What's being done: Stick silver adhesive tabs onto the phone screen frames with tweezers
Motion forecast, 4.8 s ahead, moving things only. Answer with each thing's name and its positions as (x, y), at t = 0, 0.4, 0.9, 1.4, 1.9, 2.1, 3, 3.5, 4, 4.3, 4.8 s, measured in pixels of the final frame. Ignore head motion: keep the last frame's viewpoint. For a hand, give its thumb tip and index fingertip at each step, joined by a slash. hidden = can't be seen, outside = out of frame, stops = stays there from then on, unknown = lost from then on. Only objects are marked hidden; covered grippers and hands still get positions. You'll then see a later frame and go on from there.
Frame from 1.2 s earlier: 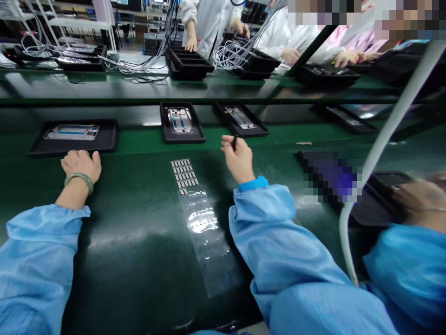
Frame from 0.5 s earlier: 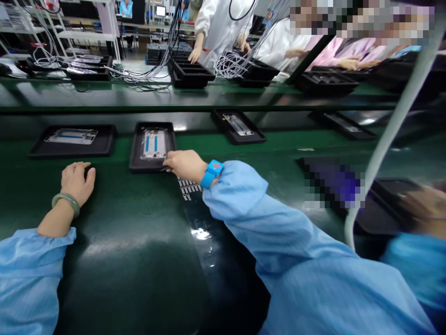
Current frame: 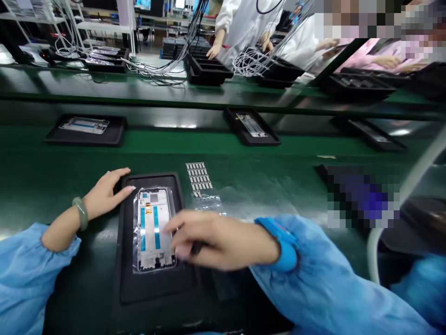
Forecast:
black tray holding a phone screen frame: (155, 233) (162, 258) stops
black tweezers: (193, 248) (181, 190) (172, 199) (174, 198) (172, 201) (172, 201) (171, 205) (178, 191) (170, 199) (168, 202) (164, 201)
left hand: (130, 186)/(129, 169) (130, 212)/(131, 191) (141, 213)/(143, 210) (141, 215)/(142, 213) (141, 223)/(145, 219) (141, 222)/(145, 218) (142, 226)/(151, 214) stops
right hand: (184, 248)/(175, 249) (179, 182)/(174, 191) (159, 199)/(163, 197) (160, 199)/(164, 199) (160, 202)/(163, 203) (160, 203)/(163, 203) (160, 206)/(161, 205) (164, 190)/(168, 188) (159, 202)/(161, 197) (158, 206)/(159, 202) (158, 203)/(156, 201)

